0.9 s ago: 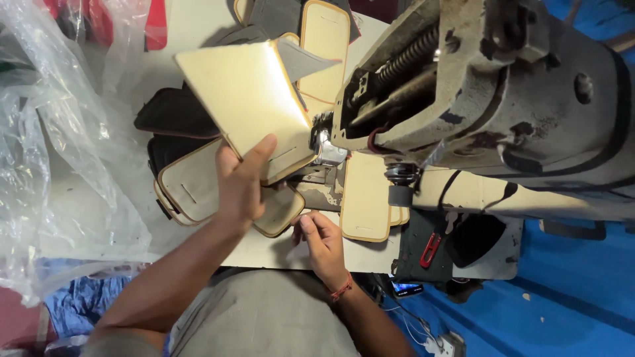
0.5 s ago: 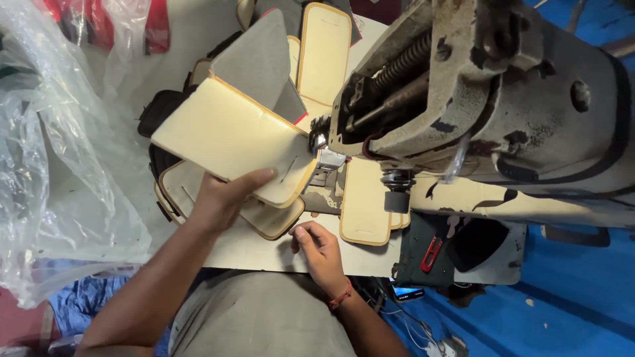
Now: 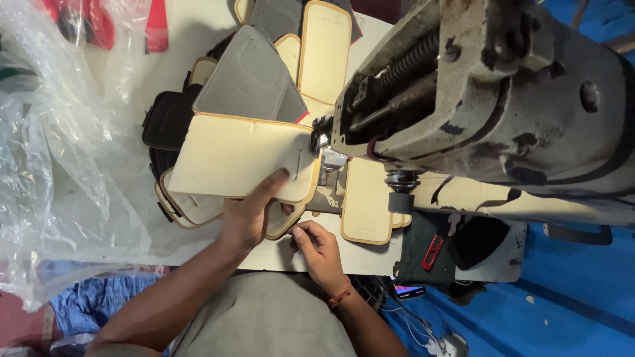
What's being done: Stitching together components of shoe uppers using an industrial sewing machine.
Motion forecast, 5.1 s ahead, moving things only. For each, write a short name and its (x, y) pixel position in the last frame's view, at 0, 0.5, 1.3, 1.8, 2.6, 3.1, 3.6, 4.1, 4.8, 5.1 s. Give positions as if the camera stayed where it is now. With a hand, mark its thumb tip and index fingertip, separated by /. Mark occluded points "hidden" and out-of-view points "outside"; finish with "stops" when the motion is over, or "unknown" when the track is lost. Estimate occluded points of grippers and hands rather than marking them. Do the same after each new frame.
cream panel with tan edge binding: (246, 159) (247, 146) (252, 149) (256, 174) (272, 169) (279, 193) (279, 185) (280, 171) (281, 152) (283, 137)
left hand: (280, 175)/(279, 163) (281, 156)/(283, 149) (269, 160)/(289, 167) (279, 178)/(315, 187) (271, 161)/(257, 98) (266, 178)/(257, 132) (268, 176)/(254, 133) (276, 202)/(253, 143) (280, 178)/(257, 127) (278, 163)/(255, 114)
right hand: (296, 231)/(292, 237) (296, 229)/(292, 234) (297, 229)/(293, 233) (295, 237)/(290, 229) (295, 237)/(289, 209) (303, 248)/(286, 240) (312, 245)/(299, 245) (312, 234)/(300, 237) (322, 217)/(304, 219) (320, 205)/(304, 210)

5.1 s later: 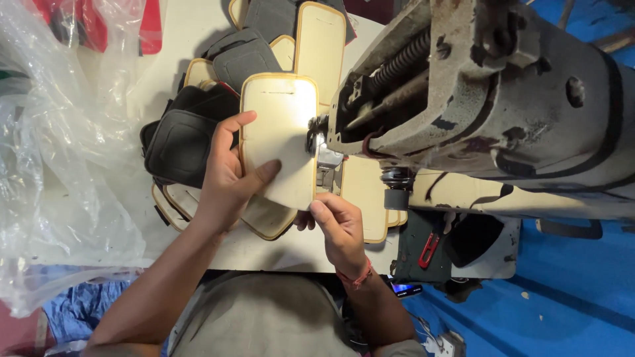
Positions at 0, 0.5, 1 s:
cream panel with tan edge binding: (279, 139) (279, 114) (284, 94)
left hand: (274, 164)/(251, 116) (278, 138)/(252, 90) (281, 118)/(256, 71)
right hand: (317, 206)/(301, 210) (426, 224)/(421, 215) (528, 218)/(545, 218)

